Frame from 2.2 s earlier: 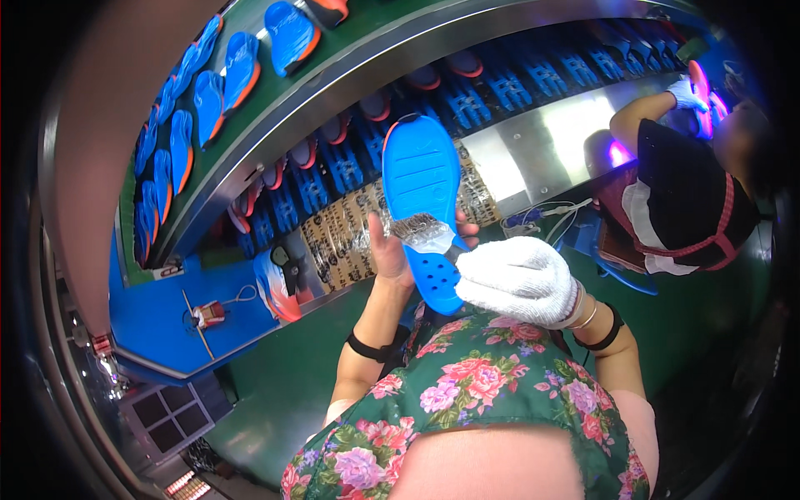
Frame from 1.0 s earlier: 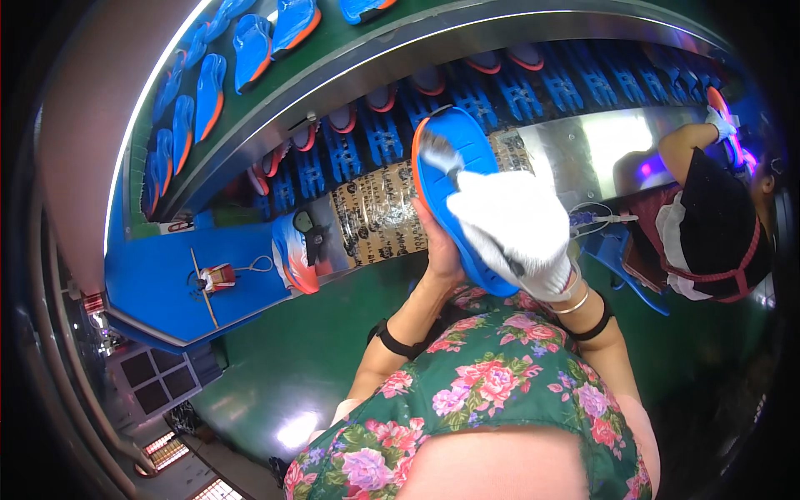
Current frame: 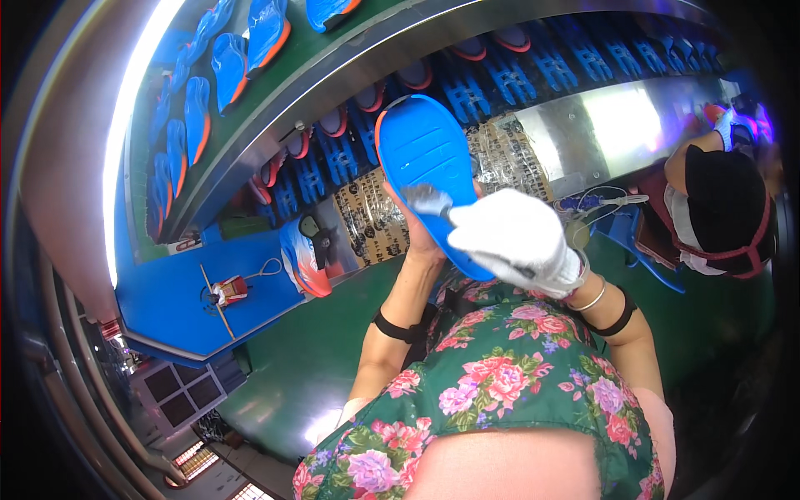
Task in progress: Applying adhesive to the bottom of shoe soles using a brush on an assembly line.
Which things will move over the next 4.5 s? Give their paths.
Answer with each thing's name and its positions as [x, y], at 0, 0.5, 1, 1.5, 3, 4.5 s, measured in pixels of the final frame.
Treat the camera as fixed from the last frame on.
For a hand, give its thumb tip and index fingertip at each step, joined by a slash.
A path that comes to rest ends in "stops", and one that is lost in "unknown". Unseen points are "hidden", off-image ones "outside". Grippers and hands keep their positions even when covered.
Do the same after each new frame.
adhesive brush with tube: [460, 219] [475, 246] [463, 252] [462, 280] [529, 211] [478, 197]
blue shoe sole with orange edge: [434, 185] [413, 180] [407, 174] [442, 175] [473, 178] [424, 159]
left hand: [374, 187]/[455, 165] [349, 190]/[440, 165] [341, 183]/[423, 148] [368, 148]/[468, 147] [440, 201]/[490, 159] [399, 176]/[457, 138]
right hand: [473, 245]/[457, 238] [475, 257]/[471, 250] [475, 278]/[462, 271] [482, 303]/[466, 295] [524, 223]/[527, 209] [487, 228]/[480, 212]

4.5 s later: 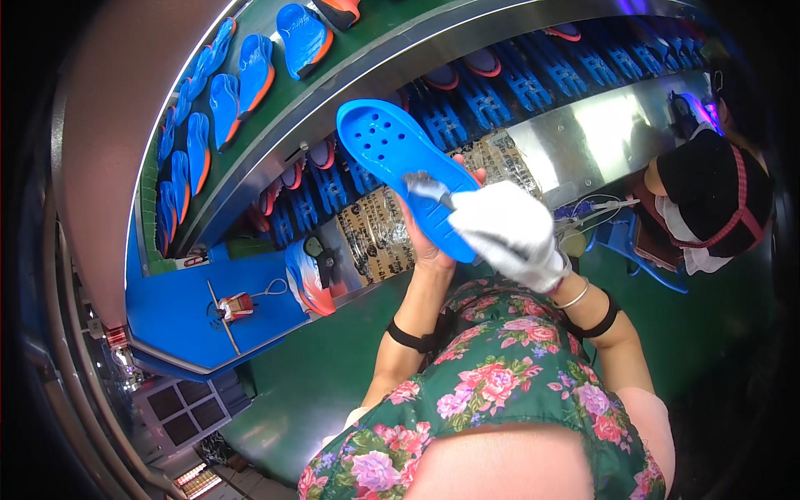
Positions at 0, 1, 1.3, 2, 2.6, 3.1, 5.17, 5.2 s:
adhesive brush with tube: [458, 206] [453, 252] [467, 238] [463, 277] [503, 209] [575, 221] [601, 189] [601, 189]
blue shoe sole with orange edge: [412, 177] [422, 158] [432, 158] [465, 159] [459, 166] [479, 138] hidden hidden
left hand: [389, 194]/[443, 156] [376, 183]/[447, 153] [375, 178]/[460, 160] [403, 166]/[475, 164] [414, 169]/[470, 164] [409, 153]/[496, 139] outside outside
right hand: [468, 234]/[460, 219] [467, 273]/[451, 269] [473, 253]/[467, 242] [482, 294]/[469, 282] [501, 219]/[499, 204] [575, 236]/[582, 225] [597, 191]/[592, 184] [598, 191]/[593, 183]

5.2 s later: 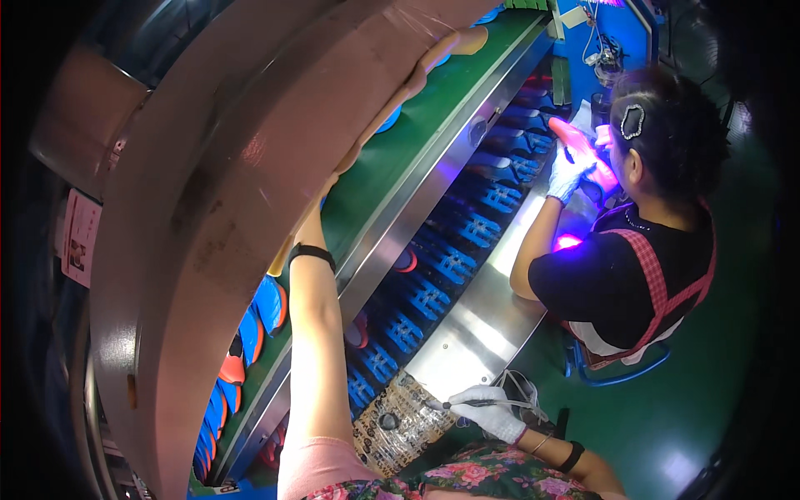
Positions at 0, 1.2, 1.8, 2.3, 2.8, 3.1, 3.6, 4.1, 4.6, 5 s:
adhesive brush with tube: [460, 404] [439, 409] [430, 411] [446, 396] [445, 387] [433, 400] [423, 420] [392, 425] [337, 459] [343, 474]
blue shoe sole: hidden [311, 240] [311, 223] [368, 145] [400, 92] [400, 92] hidden hidden hidden hidden
blue shoe sole with orange edge: hidden hidden hidden hidden hidden [297, 225] [323, 379] [365, 450] [372, 446] [372, 460]
left hand: [333, 179]/[317, 156] [317, 228]/[304, 187] [328, 225]/[304, 211] [390, 151]/[375, 137] [359, 145]/[352, 138] [276, 233]/[285, 223] [329, 410]/[325, 377] [360, 464]/[367, 436] [330, 447]/[357, 420] [327, 467]/[347, 435]
right hand: [455, 409]/[451, 403] [434, 414]/[430, 409] [428, 418]/[424, 412] [441, 403]/[438, 396] [440, 391]/[435, 387] [422, 408]/[417, 402] [422, 422]/[415, 412] [396, 421]/[390, 415] [343, 466]/[334, 452] [352, 479]/[340, 470]

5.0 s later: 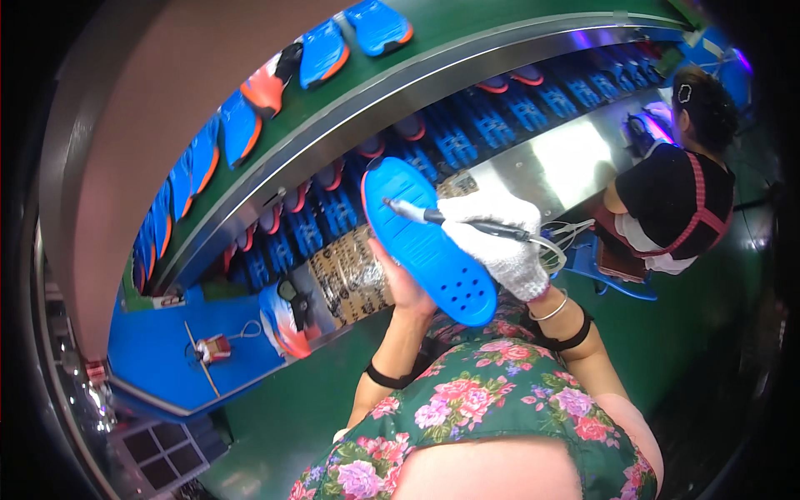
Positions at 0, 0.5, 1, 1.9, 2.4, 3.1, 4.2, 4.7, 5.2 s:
adhesive brush with tube: [448, 220] [411, 255] [401, 237] [410, 298] [402, 307] [412, 311] [447, 259] [421, 250] [417, 250]
blue shoe sole with orange edge: [428, 242] [425, 257] [403, 261] [366, 257] [352, 253] [391, 241] [416, 253] [408, 256] [422, 253]
left hand: [364, 241]/[405, 204] [371, 258]/[424, 222] [345, 267]/[404, 223] [317, 265]/[392, 246] [308, 263]/[377, 238] [333, 213]/[410, 209] [373, 263]/[416, 240] [374, 275]/[424, 243] [396, 271]/[435, 250]
right hand: [454, 232]/[450, 212] [428, 275]/[418, 263] [417, 259]/[406, 246] [419, 309]/[409, 301] [418, 328]/[401, 323] [429, 328]/[409, 327] [454, 266]/[447, 254] [434, 261]/[425, 250] [429, 264]/[420, 252]

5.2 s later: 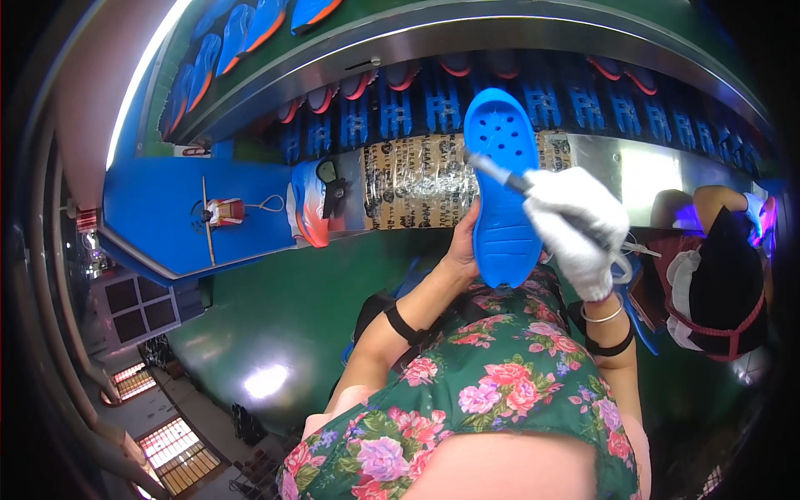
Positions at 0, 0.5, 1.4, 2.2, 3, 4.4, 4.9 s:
adhesive brush with tube: [528, 190] [516, 184] [520, 222] [498, 242] [496, 260] [603, 225] [623, 204]
blue shoe sole with orange edge: [504, 190] [477, 161] [472, 144] [499, 141] [522, 142] outside hidden
left hand: [468, 195]/[517, 192] [449, 166]/[501, 148] [428, 150]/[500, 133] [447, 136]/[522, 145] [460, 128]/[531, 142] outside unknown
right hand: [531, 211]/[532, 194] [523, 218]/[518, 198] [519, 243]/[518, 231] [507, 268]/[498, 255] [503, 279]/[502, 266] [603, 233]/[605, 224] [623, 211]/[623, 201]

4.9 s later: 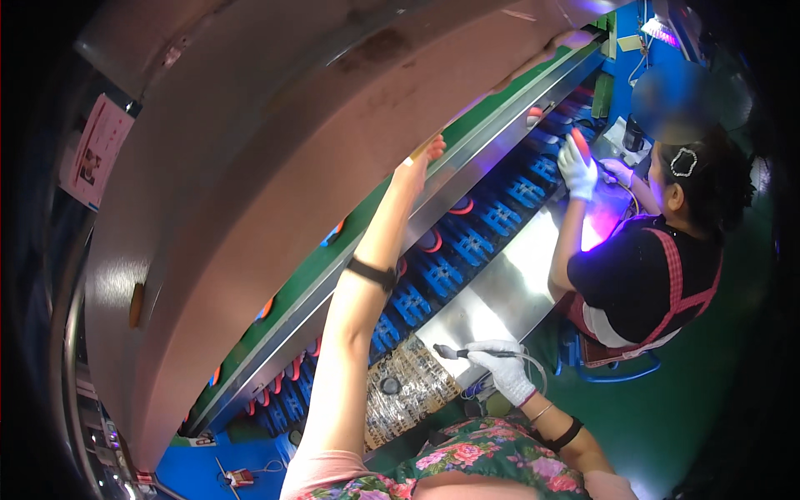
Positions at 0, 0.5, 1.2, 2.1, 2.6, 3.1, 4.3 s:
adhesive brush with tube: [470, 354] [468, 353] [442, 366] [353, 391] [347, 401] [362, 423] [379, 443]
blue shoe sole with orange edge: hidden hidden [333, 376] [377, 408] [377, 407] [369, 403] [341, 397]
left hand: [425, 129]/[431, 127] [393, 125]/[383, 119] [323, 388]/[345, 354] [330, 414]/[367, 384] [333, 410]/[373, 379] [326, 408]/[361, 378] [307, 407]/[358, 390]
right hand: [473, 358]/[470, 351] [470, 356]/[465, 348] [444, 370]/[441, 361] [359, 398]/[349, 390] [360, 416]/[344, 409] [371, 431]/[359, 422] [394, 457]/[376, 453]

